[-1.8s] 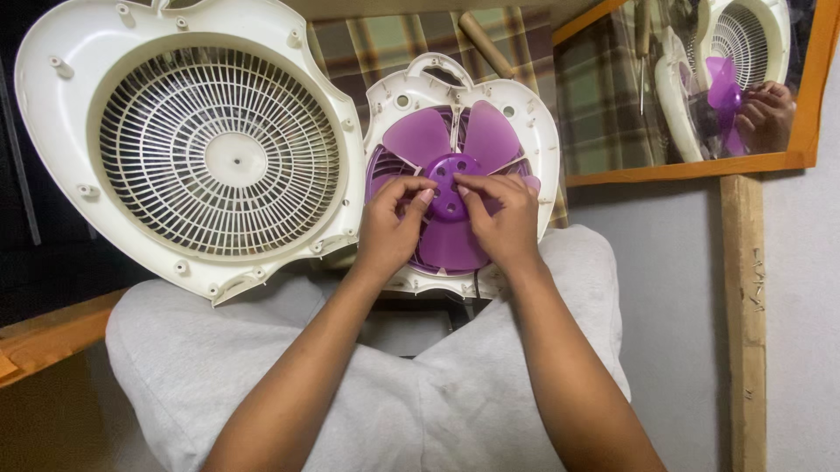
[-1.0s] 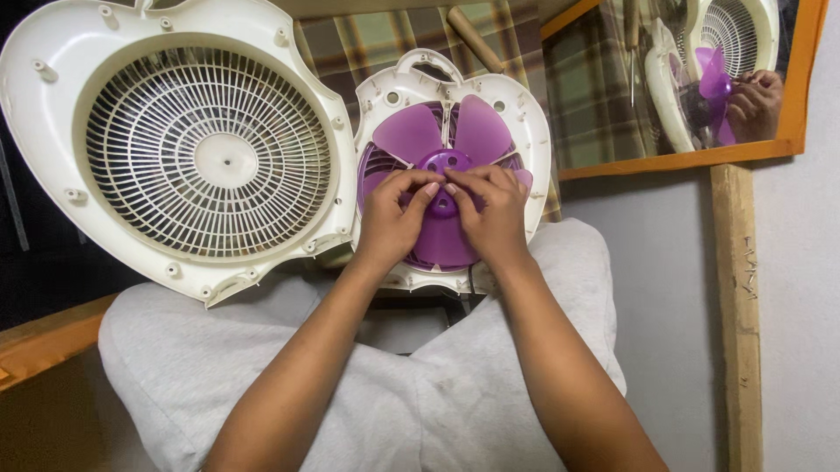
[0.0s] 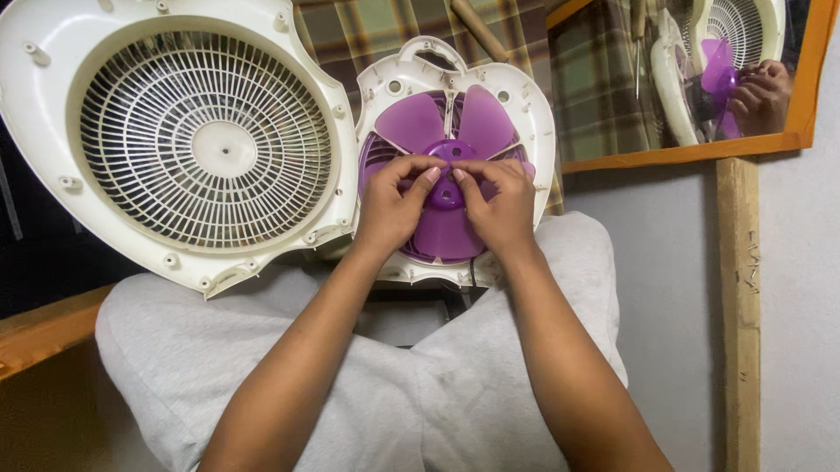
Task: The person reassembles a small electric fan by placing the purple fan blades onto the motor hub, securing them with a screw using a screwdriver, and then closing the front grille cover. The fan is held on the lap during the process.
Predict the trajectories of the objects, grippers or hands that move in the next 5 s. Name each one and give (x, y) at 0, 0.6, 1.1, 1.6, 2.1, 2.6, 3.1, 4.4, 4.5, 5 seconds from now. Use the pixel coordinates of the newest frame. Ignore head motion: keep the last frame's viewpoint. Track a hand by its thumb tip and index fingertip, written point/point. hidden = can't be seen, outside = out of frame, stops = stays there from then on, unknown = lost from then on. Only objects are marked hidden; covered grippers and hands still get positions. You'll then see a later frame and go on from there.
wooden-handled screwdriver: (487, 38) (487, 38) (487, 38) (487, 38) (487, 38) (487, 38) (487, 38) (488, 35) (489, 34) (483, 18)
left hand: (437, 174)/(442, 165) (438, 173)/(442, 164) (436, 173)/(433, 157) (438, 171)/(438, 163) (438, 160)/(441, 157) (445, 164)/(445, 162) (445, 166)/(443, 159) (448, 194)/(444, 153) (446, 196)/(443, 157) (453, 189)/(441, 152)
right hand: (457, 174)/(457, 165) (450, 180)/(457, 161) (449, 181)/(454, 164) (454, 183)/(457, 159) (462, 182)/(461, 152) (459, 183)/(459, 153) (459, 183)/(460, 153) (480, 49)/(493, 35) (484, 48)/(495, 37) (488, 37)/(490, 13)

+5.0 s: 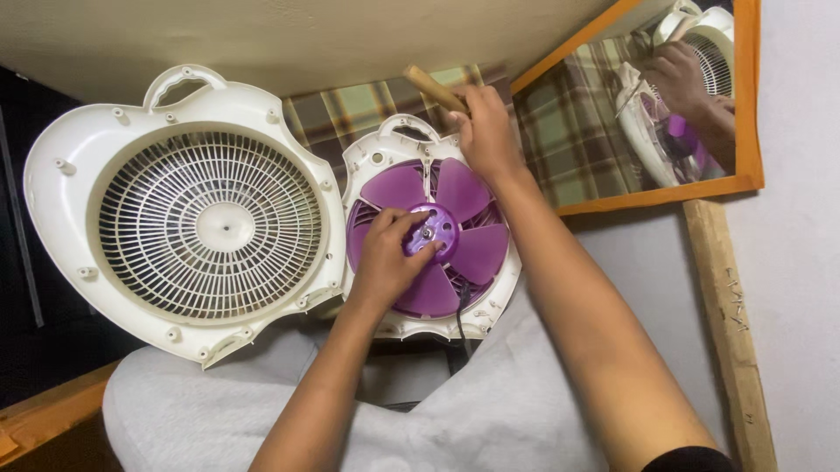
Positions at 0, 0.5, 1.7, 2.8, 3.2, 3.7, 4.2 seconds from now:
wooden-handled screwdriver: (450, 101) (447, 220) (517, 218) (478, 200) (469, 202) (480, 209) (465, 220)
right hand: (457, 115)/(456, 96) (471, 214)/(462, 195) (494, 229)/(531, 193) (442, 215)/(454, 189) (442, 222)/(453, 191) (465, 232)/(471, 190) (462, 230)/(448, 198)

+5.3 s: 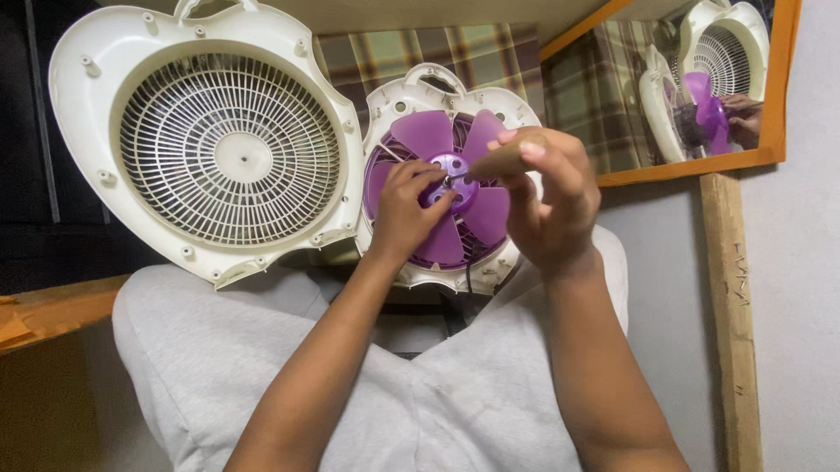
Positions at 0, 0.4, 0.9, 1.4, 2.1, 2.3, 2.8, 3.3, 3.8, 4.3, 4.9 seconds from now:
wooden-handled screwdriver: (493, 164) (476, 156) (467, 145) (469, 144) (487, 143) (473, 146) (466, 151) (472, 150) (479, 146) (468, 145) (472, 137)
left hand: (451, 194)/(443, 173) (466, 212)/(435, 159) (462, 210)/(438, 157) (461, 209)/(438, 156) (458, 209)/(436, 158) (460, 208)/(436, 156) (460, 209)/(436, 158) (460, 209)/(436, 157) (460, 208)/(436, 156) (464, 167)/(459, 147) (459, 160)/(464, 126)
right hand: (503, 164)/(527, 151) (478, 149)/(493, 133) (455, 154)/(478, 124) (464, 161)/(490, 120) (457, 163)/(507, 119) (449, 179)/(495, 130) (469, 179)/(497, 125) (469, 157)/(500, 129) (474, 164)/(508, 129) (439, 172)/(466, 131) (458, 161)/(488, 107)

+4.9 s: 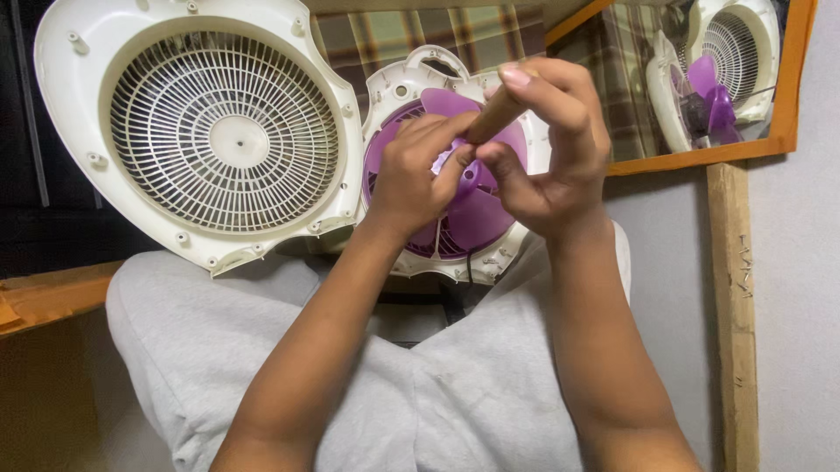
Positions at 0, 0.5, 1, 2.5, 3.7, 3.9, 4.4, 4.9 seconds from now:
wooden-handled screwdriver: (490, 122) (500, 123) (501, 119) (500, 119) (562, 132) (595, 117) (502, 151) (490, 184)
left hand: (472, 147)/(479, 111) (477, 153)/(488, 120) (483, 148)/(483, 116) (464, 191)/(447, 160) (458, 184)/(447, 156) (450, 174)/(447, 161) (448, 181)/(442, 154) (446, 185)/(442, 152)
right hand: (477, 147)/(515, 88) (476, 145)/(530, 83) (487, 136)/(537, 70) (487, 123)/(526, 73) (564, 125)/(625, 100) (569, 113)/(646, 68) (471, 162)/(476, 144) (473, 184)/(460, 170)

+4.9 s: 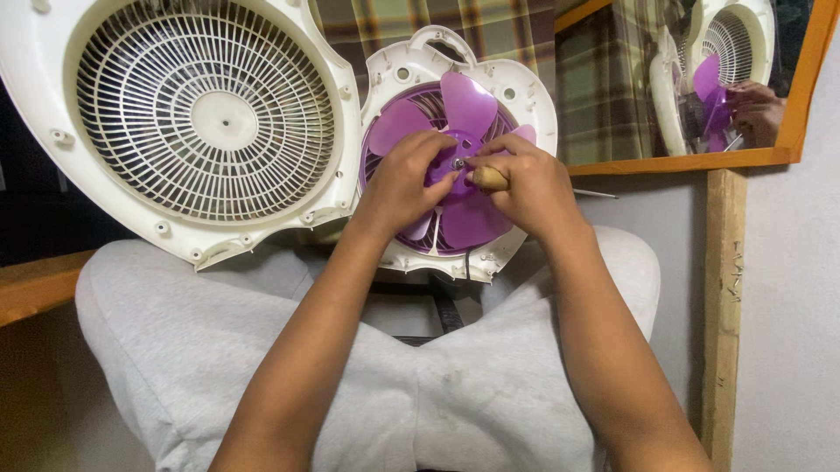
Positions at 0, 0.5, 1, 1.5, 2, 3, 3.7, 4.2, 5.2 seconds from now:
wooden-handled screwdriver: (499, 180) (497, 178) (497, 173) (499, 175) (497, 171) (631, 154) (497, 138) (499, 138) (648, 123)
left hand: (453, 178)/(450, 143) (451, 172)/(455, 157) (451, 172)/(454, 157) (451, 206)/(456, 145) (454, 202)/(455, 152) stops
right hand: (481, 179)/(468, 163) (472, 171)/(468, 157) (465, 168)/(466, 156) (462, 168)/(467, 159) (462, 169)/(466, 152) (568, 134)/(601, 120) (465, 154)/(475, 136) (465, 153)/(477, 139) (660, 135)/(678, 97)

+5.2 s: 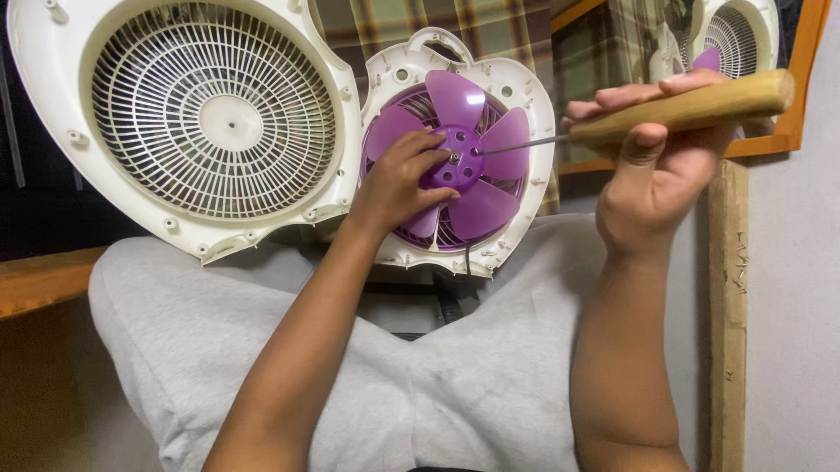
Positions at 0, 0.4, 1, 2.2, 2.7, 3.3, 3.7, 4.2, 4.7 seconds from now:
wooden-handled screwdriver: (630, 119) (563, 124) (565, 118) (553, 99) (482, 123) (547, 76) (556, 75) (554, 69) (525, 74)
right hand: (641, 130)/(660, 93) (567, 134)/(580, 105) (562, 129)/(576, 100) (508, 111)/(537, 67) (455, 133)/(473, 93) (533, 89)/(535, 69) (538, 82)/(540, 66) (544, 80)/(538, 48) (507, 98)/(522, 59)

